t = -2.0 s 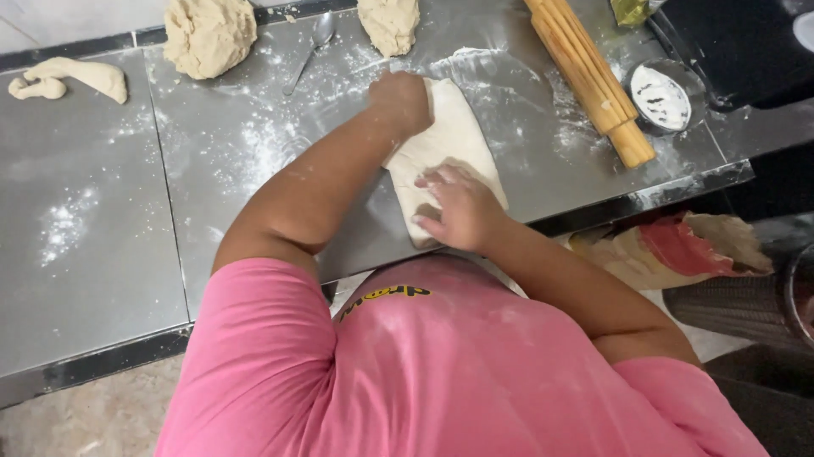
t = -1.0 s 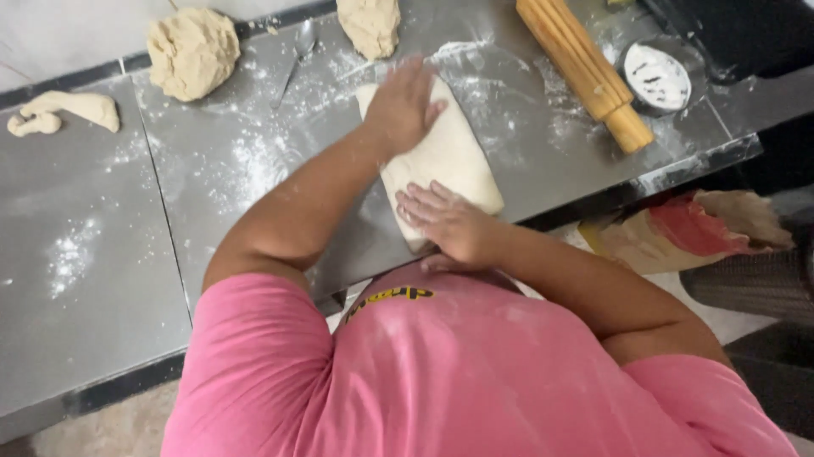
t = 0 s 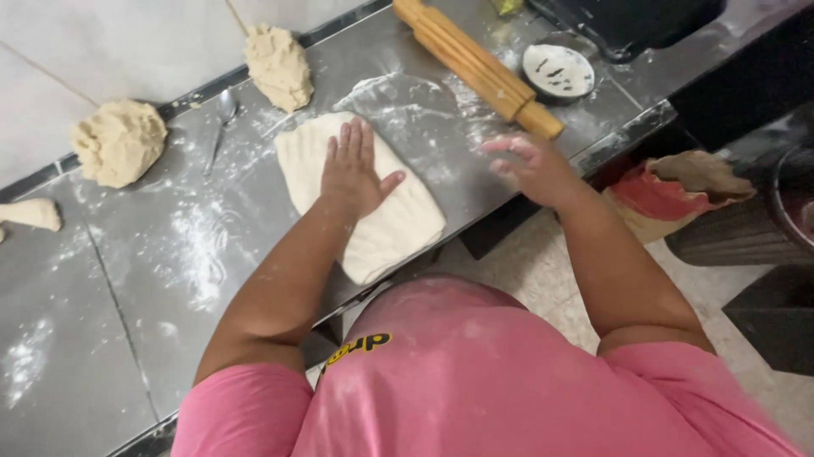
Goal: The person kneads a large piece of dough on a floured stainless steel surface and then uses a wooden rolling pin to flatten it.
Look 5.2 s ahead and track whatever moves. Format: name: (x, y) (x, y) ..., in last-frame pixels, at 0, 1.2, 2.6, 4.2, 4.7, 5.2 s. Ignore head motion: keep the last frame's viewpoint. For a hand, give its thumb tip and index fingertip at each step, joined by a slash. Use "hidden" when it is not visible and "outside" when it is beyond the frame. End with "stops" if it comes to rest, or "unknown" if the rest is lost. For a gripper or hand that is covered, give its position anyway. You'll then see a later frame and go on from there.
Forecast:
large flattened piece of white dough: (360, 197) (358, 188) (352, 182) stops
grooved wooden rolling pin: (474, 65) (434, 65) (333, 138) (386, 211) (344, 149) (328, 136)
left hand: (407, 171)/(368, 127) (415, 215)/(349, 190) (262, 147)/(213, 131) (331, 289)/(295, 252) (274, 156)/(211, 147) (272, 156)/(214, 139)
right hand: (492, 168)/(485, 148) (509, 139)/(496, 65) (371, 80)/(367, 26) (460, 198)/(449, 147) (384, 105)/(383, 57) (382, 110)/(371, 54)

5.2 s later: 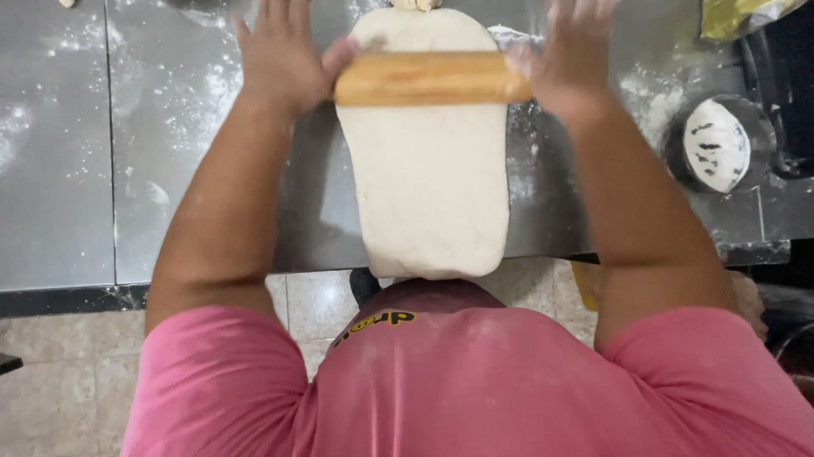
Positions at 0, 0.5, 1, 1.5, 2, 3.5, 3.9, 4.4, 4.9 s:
large flattened piece of white dough: (426, 143) (426, 143) (426, 143) (426, 143) (428, 153) (431, 112) (425, 106) (435, 148) (430, 146)
grooved wooden rolling pin: (432, 79) (445, 186) (462, 283) (641, 147) (664, 138) stops
left hand: (363, 75)/(305, 11) (341, 146)/(301, 95) (345, 289)/(358, 274) (375, 295)/(374, 266) (407, 282)/(408, 246) (417, 84)/(406, 66) (410, 63)/(373, 28) (386, 168)/(391, 142) (444, 251)/(440, 158)
right hand: (511, 88)/(543, 12) (542, 142)/(586, 100) (540, 278)/(560, 240) (632, 231)/(670, 233) (490, 270)/(492, 239) (482, 92)/(480, 65) (436, 47)/(454, 29) (490, 154)/(478, 122) (450, 252)/(451, 166)

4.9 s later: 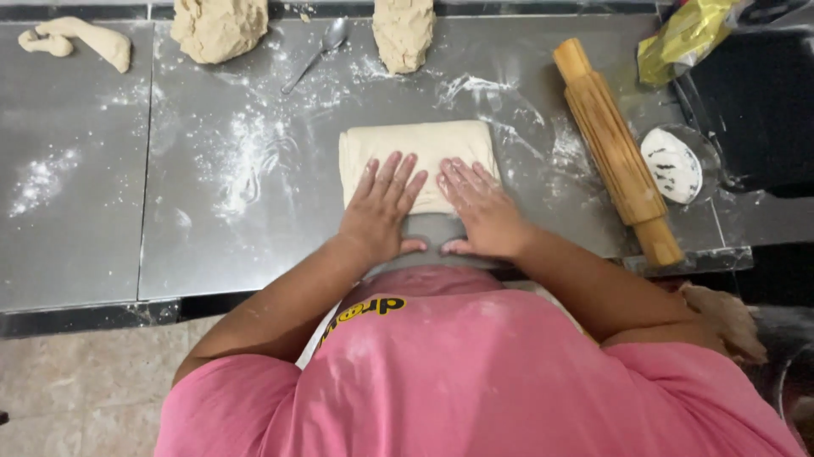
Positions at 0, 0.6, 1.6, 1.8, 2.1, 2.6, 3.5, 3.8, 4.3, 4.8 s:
large flattened piece of white dough: (418, 166) (416, 159) (424, 153) (424, 153) (424, 153) (424, 153) (426, 178) (425, 189) (407, 151) (391, 181)
left hand: (433, 252)/(426, 170) (423, 221)/(380, 149) (291, 239)/(292, 236) (287, 237)/(289, 234) (287, 238)/(288, 233) (260, 249)/(248, 241) (396, 150)/(384, 157) (402, 193)/(385, 158) (347, 214)/(369, 163) (442, 212)/(423, 143)
right hand: (439, 254)/(436, 177) (602, 152)/(606, 122) (651, 100)/(640, 90) (560, 85)/(546, 74) (449, 97)/(433, 78) (310, 130)/(287, 108) (483, 138)/(472, 123) (462, 185)/(459, 150) (484, 191)/(466, 141) (443, 238)/(431, 173)

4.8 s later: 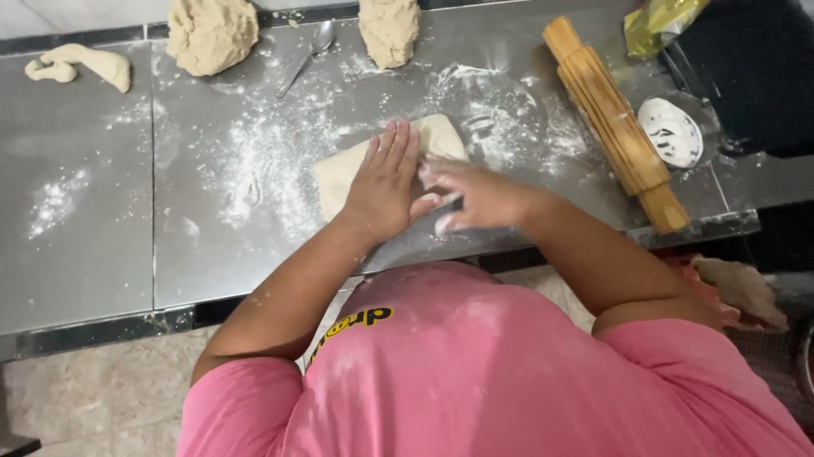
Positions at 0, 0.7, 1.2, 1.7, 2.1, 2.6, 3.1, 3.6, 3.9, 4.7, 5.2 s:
large flattened piece of white dough: (388, 171) (404, 166) (388, 183) stops
grooved wooden rolling pin: (614, 122) (614, 122) (614, 122) (614, 122) (614, 122) (614, 122) (597, 118) (531, 135) (416, 177) (415, 193) (471, 163)
left hand: (440, 197)/(416, 132) (420, 197)/(387, 132) (363, 207)/(333, 157) (311, 238)/(288, 217) (310, 239)/(286, 222) (313, 234)/(295, 213) (408, 238)/(410, 164) (390, 217)/(394, 150) (342, 156)/(324, 89) (439, 172)/(460, 110) (573, 76)/(569, 25)
right hand: (443, 223)/(427, 160) (654, 128)/(655, 108) (684, 100)/(669, 80) (476, 106)/(451, 70) (333, 223)/(321, 173) (493, 196)/(510, 147) (596, 193)/(635, 169) (528, 238)/(575, 204) (439, 270)/(472, 238) (437, 299)/(477, 259) (515, 245)/(516, 234)

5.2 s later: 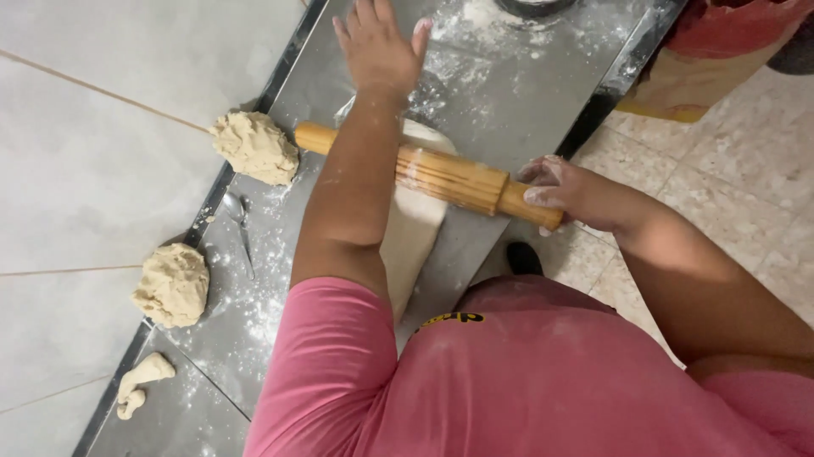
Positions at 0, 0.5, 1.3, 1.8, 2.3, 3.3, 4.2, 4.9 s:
grooved wooden rolling pin: (426, 171) (404, 192) (381, 272) (377, 307) (358, 351) (397, 264) (444, 158) (465, 96)
right hand: (526, 196)/(519, 182) (497, 258)/(499, 215) (483, 311)/(485, 302) (474, 383)/(476, 344) (480, 407)/(457, 360) (504, 321)/(495, 301) (549, 197)/(557, 158) (580, 102)/(568, 93)

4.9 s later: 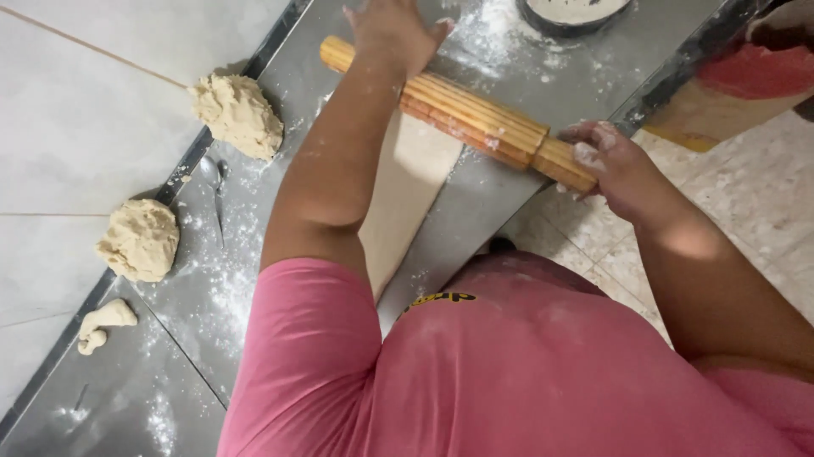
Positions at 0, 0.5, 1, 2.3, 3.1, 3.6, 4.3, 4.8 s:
grooved wooden rolling pin: (458, 114) (413, 203) (389, 230) (358, 341) (302, 291) (287, 289) (397, 189) (328, 148)
left hand: (448, 31)/outside (365, 207)/(340, 146) (340, 166)/(325, 134) (309, 417)/(282, 419) (270, 351)/(219, 351) (268, 352)/(202, 347) (373, 285)/(322, 273) (270, 190)/(217, 198)
right hand: (569, 151)/(562, 135) (502, 272)/(512, 217) (465, 305)/(487, 271) (435, 267)/(408, 248) (330, 220)/(289, 183) (333, 224)/(290, 192) (467, 130)/(427, 88) (331, 57)/(307, 25)

